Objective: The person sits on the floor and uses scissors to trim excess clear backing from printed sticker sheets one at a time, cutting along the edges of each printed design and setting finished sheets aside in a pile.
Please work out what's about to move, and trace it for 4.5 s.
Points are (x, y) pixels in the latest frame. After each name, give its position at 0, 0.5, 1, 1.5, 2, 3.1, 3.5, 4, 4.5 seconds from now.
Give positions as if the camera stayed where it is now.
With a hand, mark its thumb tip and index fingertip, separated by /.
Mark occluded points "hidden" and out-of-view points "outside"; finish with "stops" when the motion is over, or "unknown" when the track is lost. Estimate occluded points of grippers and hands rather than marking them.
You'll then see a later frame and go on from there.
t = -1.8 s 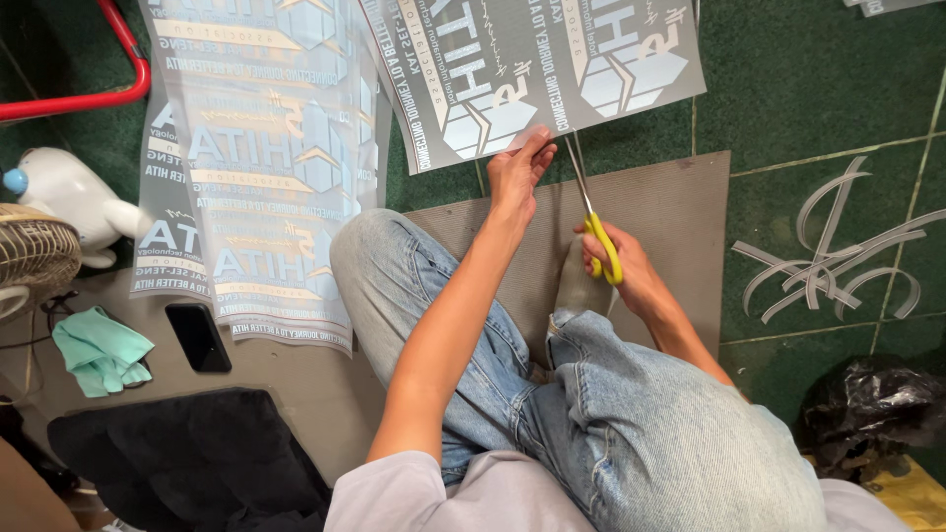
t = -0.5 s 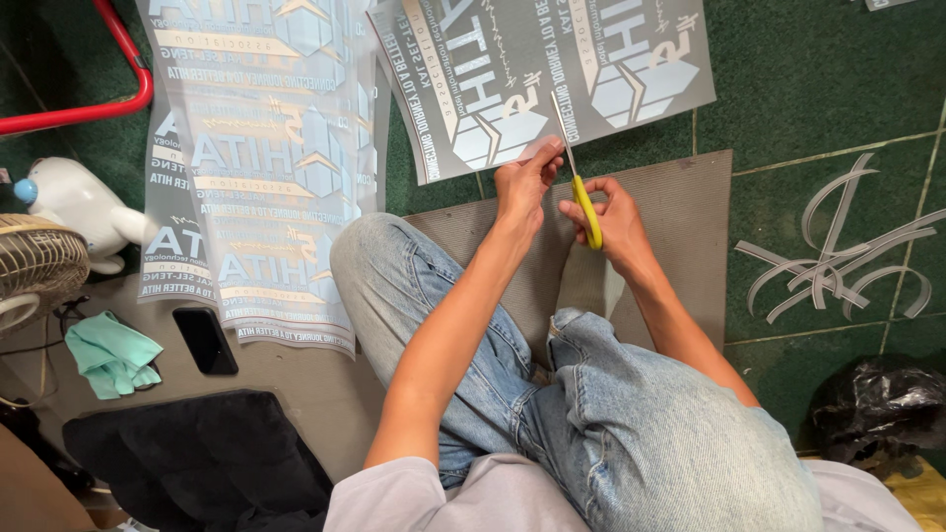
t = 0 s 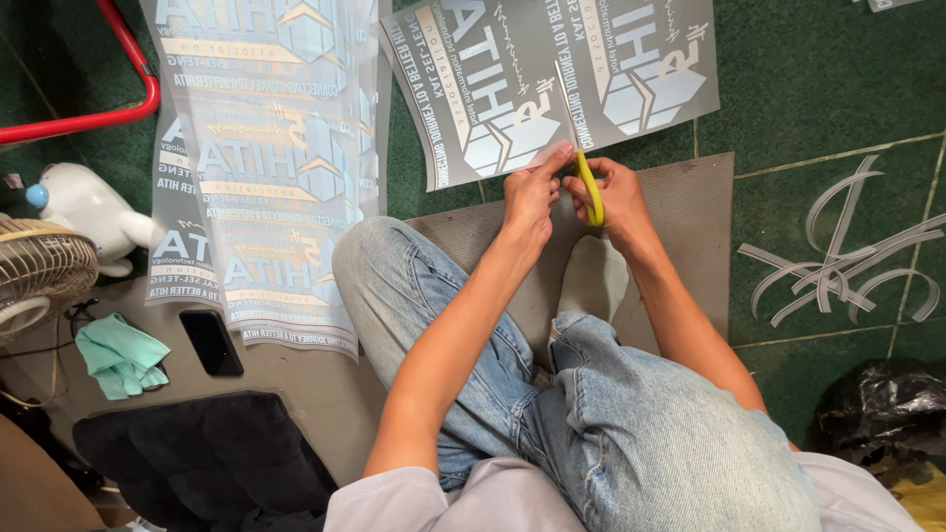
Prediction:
yellow-handled scissors: (582, 163) (580, 138) (577, 121) (573, 111) (562, 87) (720, 168) (634, 197) (605, 214) (593, 200)
single-logo sticker piece: (479, 86) (481, 87) (483, 93) (487, 110) (490, 124) (452, 75) (453, 64) (476, 73) (479, 82)
single-logo sticker piece: (639, 64) (642, 57) (647, 52) (643, 44) (657, 64) stops
left hand: (566, 150)/(570, 156) (569, 152)/(571, 159) (570, 161)/(573, 162) (571, 179)/(573, 181) (572, 201)/(574, 201) (341, 70)/(341, 60) (529, 115)/(557, 139) (549, 103)/(551, 103) (561, 133)/(558, 129)
right hand: (566, 179)/(570, 172) (564, 153)/(564, 154) (566, 141)/(563, 144) (560, 128)/(560, 131) (553, 109)/(555, 114) (692, 180)/(717, 165) (611, 216)/(614, 204) (590, 230)/(583, 222) (576, 217)/(572, 207)

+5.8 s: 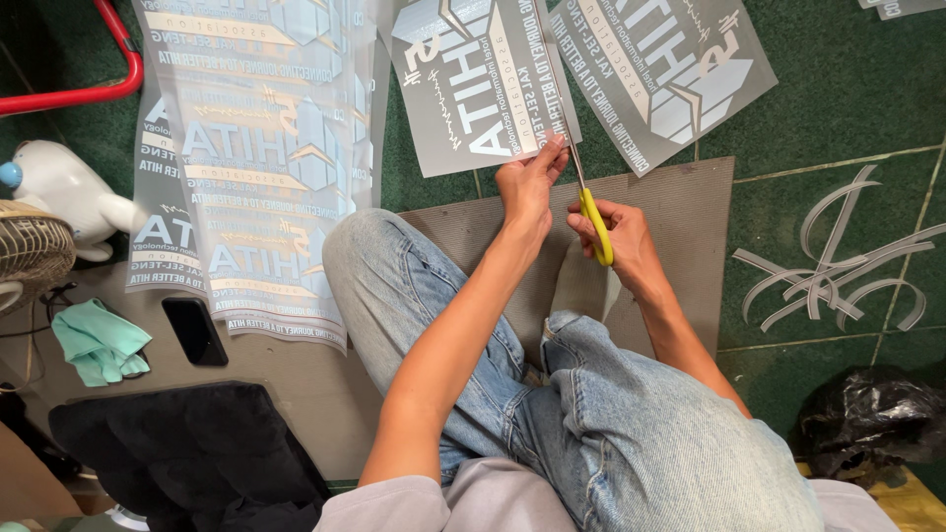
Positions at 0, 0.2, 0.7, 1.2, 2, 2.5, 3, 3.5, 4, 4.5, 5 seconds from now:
yellow-handled scissors: (587, 198) (587, 198) (586, 187) (586, 186) (580, 179) (579, 173) (580, 166) (578, 161) (577, 156) (576, 152) (575, 145)
single-logo sticker piece: (479, 77) (479, 77) (479, 75) (483, 83) (478, 93) (481, 97) (483, 102) (485, 107) (486, 114) (489, 124) (491, 132)
left hand: (560, 136)/(555, 131) (558, 137)/(555, 132) (562, 142)/(560, 141) (565, 150)/(564, 152) (561, 164)/(559, 163) (563, 168)/(562, 172) (567, 177)/(564, 181) (569, 181)/(565, 183) (569, 188)/(566, 187) (570, 193)/(566, 193) (571, 200)/(567, 199)
right hand: (570, 217)/(569, 214) (570, 216)/(568, 213) (568, 207)/(566, 206) (567, 205)/(566, 209) (563, 197)/(562, 204) (560, 191)/(564, 205) (566, 183)/(561, 190) (566, 183)/(559, 182) (564, 182)/(558, 180) (562, 173)/(557, 174) (567, 164)/(561, 166)

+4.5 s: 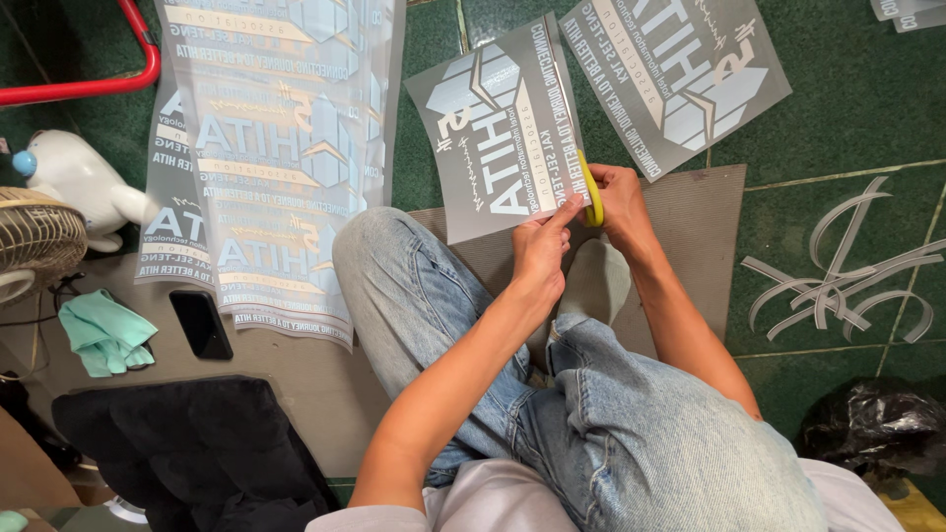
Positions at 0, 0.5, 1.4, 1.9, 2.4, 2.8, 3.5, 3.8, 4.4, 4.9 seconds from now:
yellow-handled scissors: (584, 160) (584, 152) (583, 149) (584, 142) (584, 142) (584, 136) (579, 131) (692, 221) (693, 312) (693, 312)
single-logo sticker piece: (500, 130) (501, 138) (503, 143) (506, 148) (506, 149) (511, 156) (500, 158) (483, 160) (473, 170) (469, 165)
thin clear offcut strip: hidden hidden hidden hidden hidden hidden (572, 101) (572, 101) (572, 101) (586, 131)
left hand: (577, 199)/(573, 199) (578, 206)/(574, 205) (579, 209)/(576, 208) (583, 216)/(580, 213) (582, 216)/(579, 213) (588, 225)/(584, 223) (576, 215)/(574, 212) (561, 201)/(555, 196) (501, 204)/(527, 201) (500, 202)/(515, 191)
right hand: (569, 180)/(564, 180) (574, 171)/(568, 172) (572, 170)/(568, 171) (573, 162)/(569, 163) (572, 162)/(568, 163) (570, 157)/(566, 158) (566, 150)/(565, 150) (661, 225)/(710, 218) (607, 225)/(604, 240) (618, 215)/(612, 213)

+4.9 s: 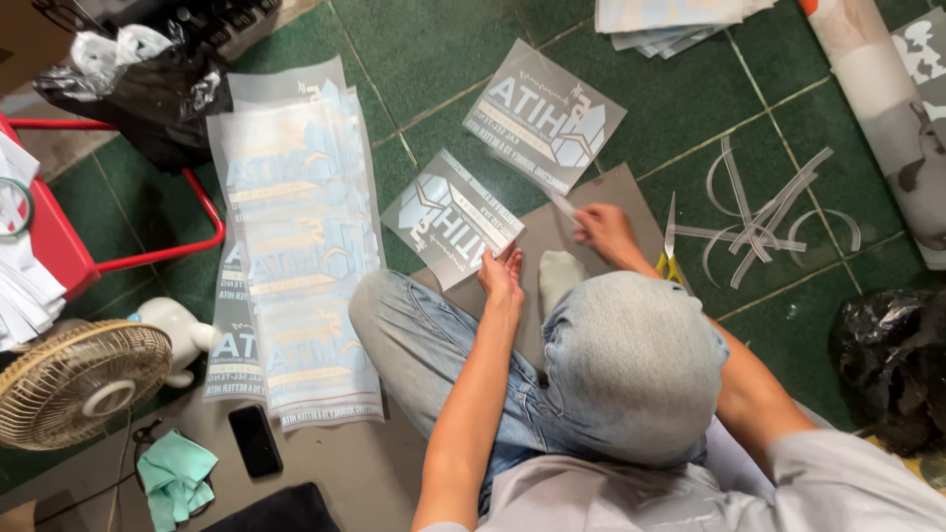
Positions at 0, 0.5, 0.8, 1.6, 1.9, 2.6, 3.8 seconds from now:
single-logo sticker piece: (452, 219) (478, 203) (549, 180) (544, 105) (545, 104) (533, 110) hidden
left hand: (484, 237)/(495, 231) (503, 214)/(514, 203) (564, 200)/(575, 195) (395, 276)/(377, 265) (397, 266)/(380, 256) (392, 272)/(377, 264) (404, 238)/(385, 235)
right hand: (572, 207)/(569, 211) (642, 213)/(622, 222) (583, 124)/(544, 153) (576, 88)/(577, 56) (583, 103)/(615, 60) (579, 102)/(589, 89) (711, 70)/(713, 74)

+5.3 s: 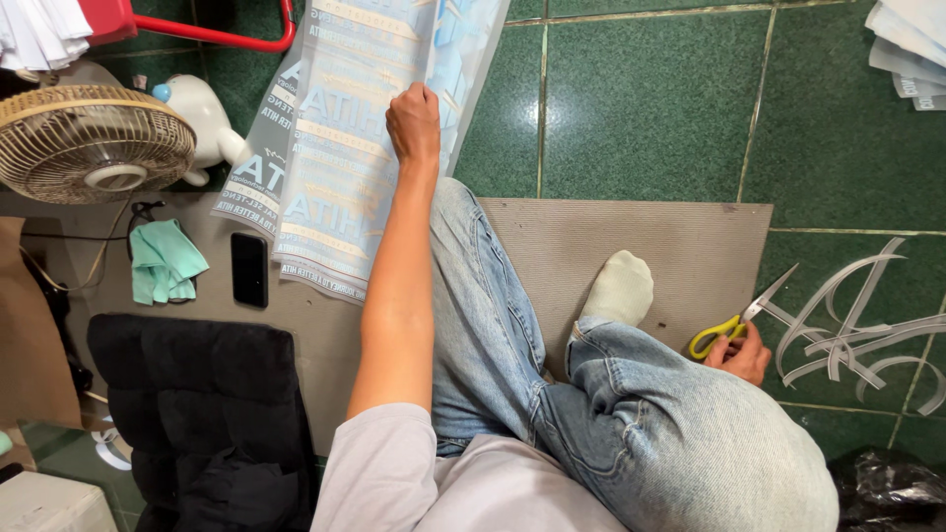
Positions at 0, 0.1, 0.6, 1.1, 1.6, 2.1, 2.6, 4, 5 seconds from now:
yellow-handled scissors: (738, 321) (739, 322) (739, 324) (750, 329) (748, 327) (747, 326) (747, 326) (664, 260) (654, 241)
long printed sticker sheet: (370, 126) (369, 126) (394, 110) (502, 79) (483, 74) (425, 84) (422, 85) (611, 120) (618, 122)
long printed sticker sheet: hidden hidden hidden (391, 192) (367, 188) (356, 185) (383, 123) stops
left hand: (425, 82)/(425, 97) (424, 83)/(425, 92) (459, 84)/(455, 80) (575, 117)/(580, 107) (572, 106)/(552, 58) (543, 71)/(512, 20) (523, 36)/(531, 33) (607, 194)/(614, 205) (637, 195)/(637, 197)
right hand: (723, 339)/(749, 323) (718, 338)/(747, 325) (704, 344)/(744, 331) (714, 353)/(744, 341) (711, 353)/(742, 341) (711, 352)/(744, 341) (713, 353)/(744, 342) (660, 281)/(629, 275) (627, 262)/(627, 253)

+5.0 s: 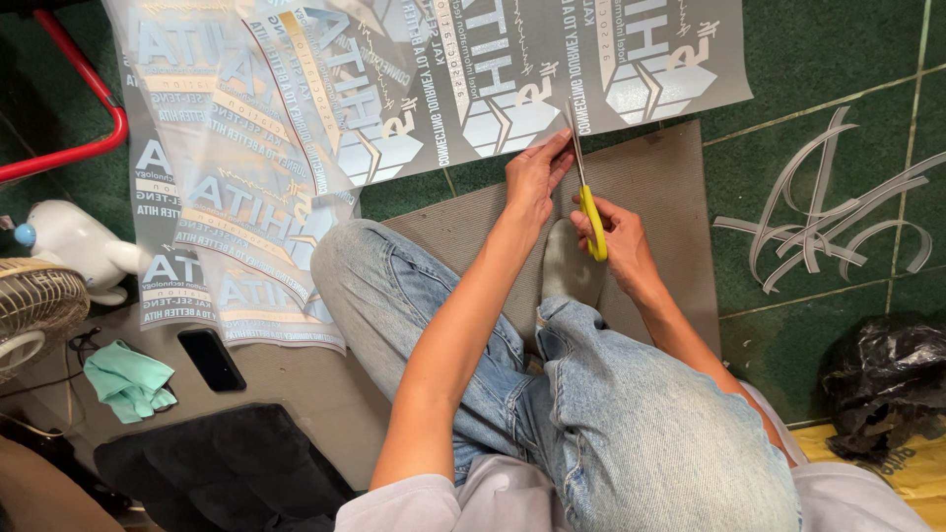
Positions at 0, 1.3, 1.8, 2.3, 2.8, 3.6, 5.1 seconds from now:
yellow-handled scissors: (587, 194) (590, 160) (591, 145) (590, 123) (586, 74) (596, 20) (592, 190)
long printed sticker sheet: (506, 77) (509, 83) (509, 85) (512, 93) (454, 103) (463, 101) (557, 60)
left hand: (565, 134)/(566, 134) (568, 142)/(573, 150) (571, 147)/(573, 164) (575, 160)/(578, 173) (581, 162)/(582, 174) (535, 144)/(557, 147) (558, 121)/(552, 119)
right hand: (574, 214)/(573, 201) (576, 181)/(582, 176) (577, 165)/(581, 163) (583, 142)/(583, 139) (571, 92)/(575, 89) (575, 50)/(589, 7) (580, 210)/(577, 200)

